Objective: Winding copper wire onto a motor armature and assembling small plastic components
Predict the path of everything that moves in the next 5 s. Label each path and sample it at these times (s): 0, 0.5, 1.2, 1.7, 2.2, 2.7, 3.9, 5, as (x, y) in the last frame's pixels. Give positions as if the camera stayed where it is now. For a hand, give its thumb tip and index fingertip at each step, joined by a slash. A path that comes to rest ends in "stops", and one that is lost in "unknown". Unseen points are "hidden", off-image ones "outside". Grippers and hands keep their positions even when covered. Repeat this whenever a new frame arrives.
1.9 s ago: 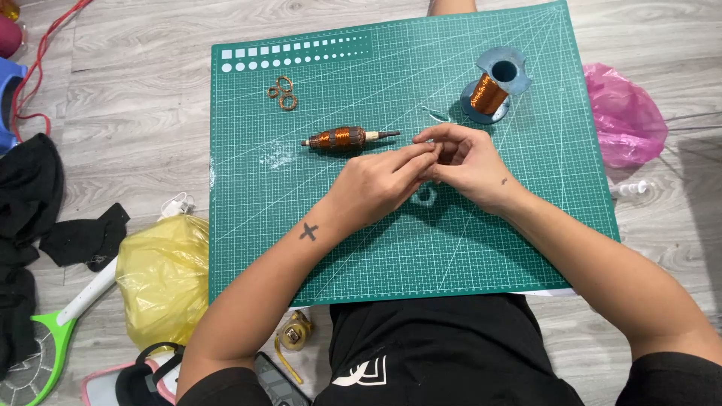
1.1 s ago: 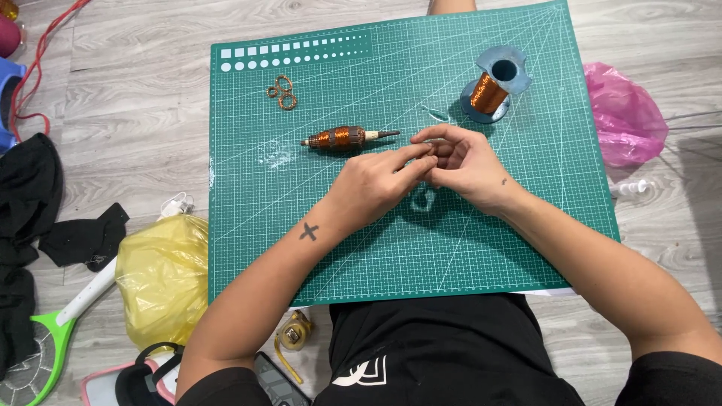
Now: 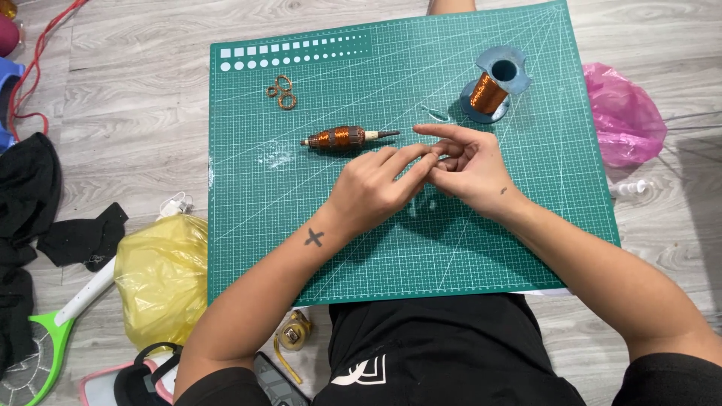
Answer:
small copper-wound ring coil: (438, 158) (433, 150) (428, 144) (432, 149) (431, 150) (297, 72) hidden (271, 104)
blue spool of copper wire: (492, 88) (492, 88) (492, 88) (492, 88) (492, 88) (492, 88) (485, 98) (458, 144)
left hand: (426, 167)/(435, 153) (423, 157)/(434, 147) (419, 155)/(425, 139) (422, 162)/(428, 146) (421, 152)/(430, 139) (303, 76)/(298, 60) (335, 92)/(331, 65) (449, 192)/(432, 125)
right hand: (426, 170)/(420, 126) (426, 159)/(421, 129) (428, 158)/(424, 124) (428, 162)/(427, 128) (432, 157)/(432, 122) (457, 141)/(452, 137) (499, 106)/(501, 34) (482, 167)/(475, 93)

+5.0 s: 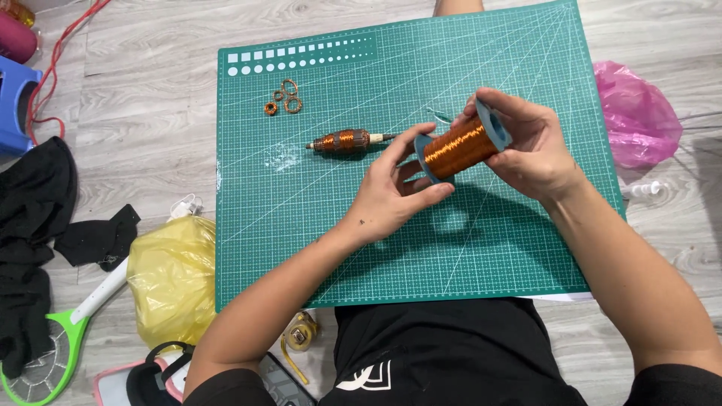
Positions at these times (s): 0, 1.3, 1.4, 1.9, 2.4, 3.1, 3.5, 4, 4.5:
blue spool of copper wire: (460, 145) (426, 146) (425, 147) (426, 149) (423, 146) (421, 143) (438, 161) (443, 163) (451, 183)
left hand: (452, 194)/(435, 126) (386, 138)/(447, 170) (387, 140)/(446, 175) (397, 140)/(448, 157) (393, 130)/(440, 142) (421, 144)/(418, 131) (436, 182)/(435, 139) (421, 167)/(432, 143) (429, 175)/(442, 172)
right hand: (485, 168)/(478, 93) (464, 137)/(467, 101) (465, 138)/(467, 105) (462, 137)/(483, 137) (456, 136)/(458, 124) (481, 143)/(480, 150) (521, 104)/(532, 104) (536, 110)/(543, 100) (594, 63)/(604, 62)

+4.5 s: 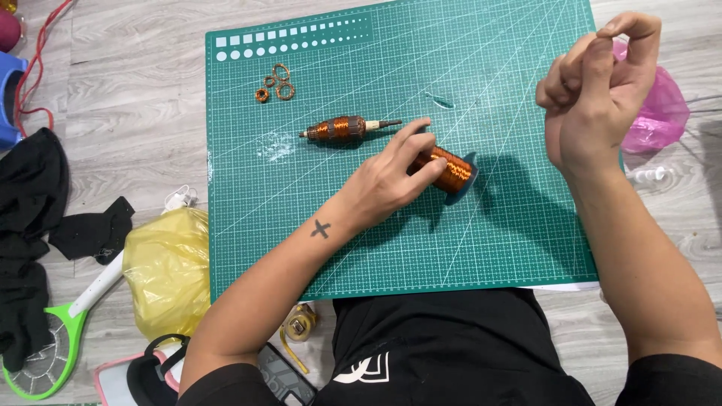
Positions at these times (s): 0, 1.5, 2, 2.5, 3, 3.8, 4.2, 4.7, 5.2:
blue spool of copper wire: (447, 171) (349, 84) (422, 132) (433, 136) (430, 139) (458, 115) (491, 82) (513, 59) (513, 54)
left hand: (425, 162)/(437, 159) (379, 98)/(346, 51) (434, 161)/(426, 109) (424, 162)/(426, 117) (401, 149)/(402, 113) (402, 150)/(392, 115) (401, 156)/(383, 118) (402, 177)/(387, 137) (386, 185)/(363, 153)
right hand: (600, 36)/(611, 35) (558, 250)/(564, 252) (523, 136)/(511, 129) (436, 162)/(421, 101) (428, 163)/(423, 104) (452, 135)/(451, 77) (484, 98)/(491, 36) (506, 67)/(526, 5) (504, 64)/(525, 3)

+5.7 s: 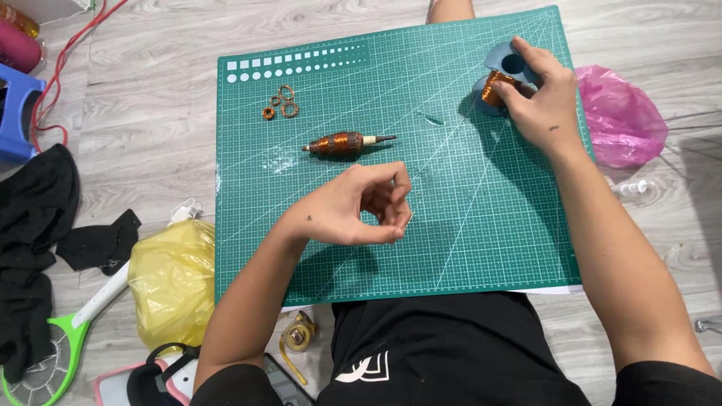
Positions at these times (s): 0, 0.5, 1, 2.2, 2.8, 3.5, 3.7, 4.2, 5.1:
blue spool of copper wire: (504, 81) (504, 87) (455, 145) (486, 108) (492, 89) stops
left hand: (397, 237)/(391, 208) (381, 274)/(385, 255) (430, 183)/(417, 157) (448, 261)/(456, 253) (446, 294)/(460, 291) (415, 243)/(426, 245) (405, 217)/(410, 215) (402, 205)/(411, 200) (396, 195)/(400, 187)
right hand: (496, 85)/(513, 38) (501, 93)/(510, 43) (452, 159)/(448, 114) (485, 114)/(494, 73) (488, 95)/(501, 56) (451, 224)/(432, 216) (431, 222)/(424, 212) (422, 203)/(412, 182) (422, 190)/(424, 189)

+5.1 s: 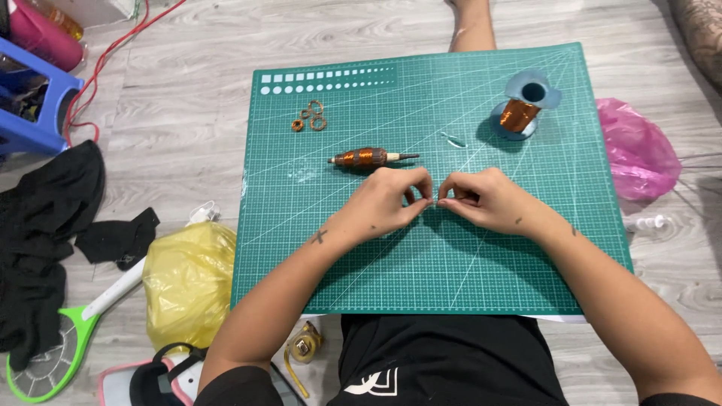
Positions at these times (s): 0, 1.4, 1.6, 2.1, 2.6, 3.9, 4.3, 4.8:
white USB wall charger: (201, 215) (201, 215) (201, 215) (201, 215) (201, 215) (169, 217) (179, 215) (187, 225)
left hand: (422, 204)/(427, 196) (422, 207)/(426, 199) (421, 207)/(426, 197) (207, 143)/(198, 129) (200, 219)/(193, 211) (148, 210)/(155, 205) (165, 205)/(175, 202) (181, 206)/(158, 210)
right hand: (447, 200)/(449, 200) (444, 202)/(435, 194) (445, 195)/(433, 189) (440, 204)/(442, 194) stops

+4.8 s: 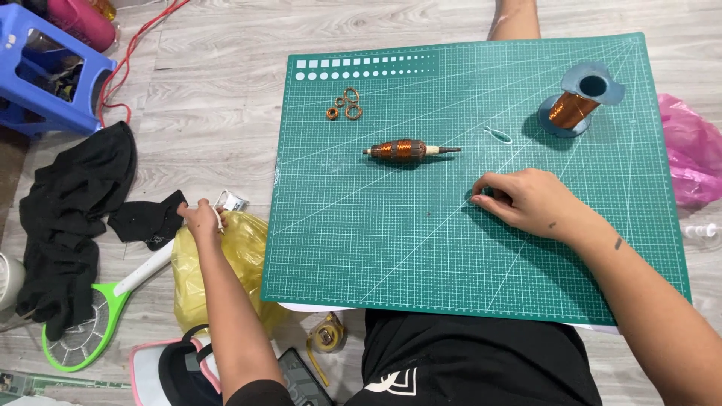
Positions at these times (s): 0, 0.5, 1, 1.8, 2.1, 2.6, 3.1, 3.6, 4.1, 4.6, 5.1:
copper-wound motor armature: (405, 150) (405, 150) (405, 150) (405, 150) (400, 155) (446, 143) (468, 145) (464, 154) (469, 156) (466, 159) (463, 159)
white USB wall charger: (215, 215) (314, 156) (442, 223) stops
left hand: (209, 197)/(188, 200) (329, 170)/(315, 126) (442, 205)/(454, 176) (371, 134)/(378, 125) (372, 143)/(375, 137) (395, 156)/(399, 155) (417, 155)/(421, 157) (419, 149)/(426, 148) (432, 150)/(437, 149) (432, 151)/(439, 155) (437, 159)/(440, 158)
right hand: (480, 197)/(480, 193) (502, 179)/(492, 170) (523, 175)/(498, 154) (437, 192)/(422, 147) (408, 168)/(406, 116) (454, 157)/(450, 122) (482, 154)/(469, 129) (482, 154)/(457, 135) (488, 152)/(462, 123) (484, 155)/(462, 121) (480, 155)/(461, 121)

